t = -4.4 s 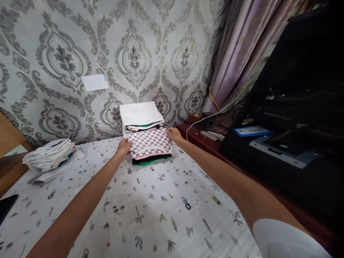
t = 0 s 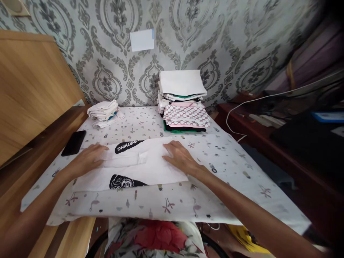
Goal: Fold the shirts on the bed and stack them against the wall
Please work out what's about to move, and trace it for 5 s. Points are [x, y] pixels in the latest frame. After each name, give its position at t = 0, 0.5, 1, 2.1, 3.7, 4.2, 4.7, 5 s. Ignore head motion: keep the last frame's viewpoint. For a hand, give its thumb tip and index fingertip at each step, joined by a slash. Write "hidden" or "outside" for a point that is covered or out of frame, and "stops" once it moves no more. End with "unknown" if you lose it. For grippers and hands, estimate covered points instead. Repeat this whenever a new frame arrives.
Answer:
white T-shirt with black print: [132, 165] [133, 166] [132, 173] [135, 161] [132, 163] [129, 179] [133, 173] [133, 175]
left hand: [101, 159]/[107, 151] [101, 156]/[105, 155] [103, 154]/[105, 154] [109, 130]/[110, 128] [100, 186]/[99, 190] [94, 217]/[93, 222] [113, 172]/[108, 159] [110, 166]/[106, 154]
right hand: [165, 155]/[163, 147] [165, 153]/[164, 149] [169, 173]/[162, 173] [154, 123]/[150, 122] [159, 215]/[150, 214] [168, 233]/[171, 240] [162, 182]/[162, 163] [161, 174]/[160, 160]

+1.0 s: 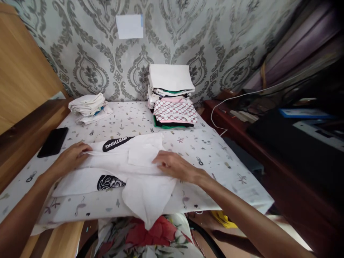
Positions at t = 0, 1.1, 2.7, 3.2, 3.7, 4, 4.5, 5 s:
white T-shirt with black print: [123, 171] [125, 158] [122, 161] [119, 178] [123, 171] [124, 173] [119, 172] [121, 170]
left hand: [89, 153]/[91, 152] [95, 126]/[97, 124] [86, 188]/[85, 192] [80, 223]/[79, 228] [101, 171]/[95, 158] [98, 165]/[93, 152] [100, 138]/[99, 132] [105, 132]/[105, 126]
right hand: [160, 169]/[153, 169] [144, 118]/[140, 117] [151, 211]/[141, 211] [160, 229]/[163, 234] [153, 178]/[152, 159] [152, 169]/[150, 156] [132, 154]/[130, 145] [132, 127]/[129, 124]

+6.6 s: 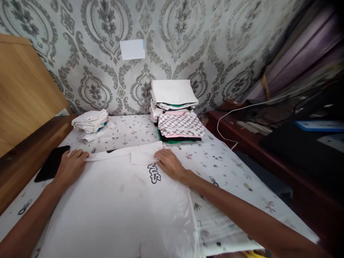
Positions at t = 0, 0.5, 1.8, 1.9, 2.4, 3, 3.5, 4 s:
white T-shirt with black print: [121, 201] [122, 204] [128, 201] [129, 202] [128, 203] [131, 198] [125, 199] [126, 200]
left hand: [84, 159]/[90, 159] [80, 161]/[85, 161] [77, 162]/[80, 157] [77, 162]/[81, 158] [84, 157]/[81, 166] [111, 160]/[107, 149] [96, 163]/[93, 152] outside/[125, 231]
right hand: [160, 160]/[154, 160] [160, 164]/[158, 167] [161, 166]/[161, 172] [162, 166]/[161, 171] [162, 169]/[162, 171] [142, 154]/[144, 144] [153, 160]/[151, 149] outside/[178, 239]

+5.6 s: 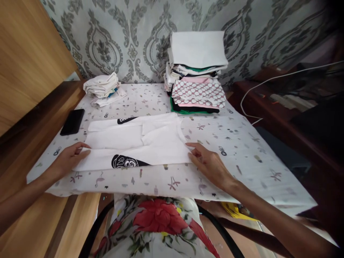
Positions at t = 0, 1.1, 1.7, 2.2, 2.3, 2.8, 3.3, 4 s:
right hand: [191, 153]/[186, 145] [198, 158]/[191, 148] [171, 144]/[160, 138] [154, 145]/[151, 133] [154, 145]/[150, 133] [148, 128]/[146, 120] [149, 128]/[149, 120] [81, 167]/[80, 165]

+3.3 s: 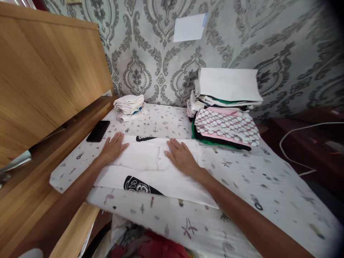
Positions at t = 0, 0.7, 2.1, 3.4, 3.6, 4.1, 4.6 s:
white T-shirt with black print: [150, 166] [149, 164] [166, 166] [186, 167] [189, 172] [194, 173] [196, 171]
left hand: [127, 143]/[124, 135] [116, 138]/[115, 135] [151, 145]/[153, 138] [172, 127]/[172, 121] [195, 137]/[195, 134] [200, 139]/[196, 137] [203, 138]/[195, 137]
right hand: [166, 151]/[167, 143] [96, 178]/[95, 176] [142, 185]/[144, 169] [174, 197]/[179, 195] [198, 200]/[199, 196] [205, 202]/[201, 193] [221, 204]/[207, 193]

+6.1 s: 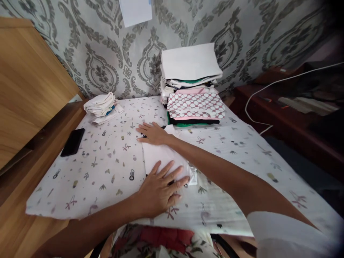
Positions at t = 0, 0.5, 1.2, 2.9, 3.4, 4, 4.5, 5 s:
white T-shirt with black print: [164, 158] [167, 160] [145, 167] [202, 103] [202, 102] [196, 103] stops
plain white shirt: [99, 103] [99, 103] [99, 103] [101, 100] [83, 88] [128, 151] [131, 154] [132, 148]
left hand: [181, 197]/[189, 178] [149, 169]/[144, 156] [126, 168]/[123, 160] [102, 101]/[101, 98] [54, 56]/[52, 57] [100, 121]/[96, 122] [107, 154]/[103, 155] [134, 159]/[133, 159]
right hand: [137, 139]/[135, 129] [155, 131]/[153, 128] [161, 143]/[164, 140] [179, 106]/[179, 97] [182, 102]/[182, 93] [148, 135]/[148, 135] [150, 135]/[153, 141] [144, 142]/[144, 145]

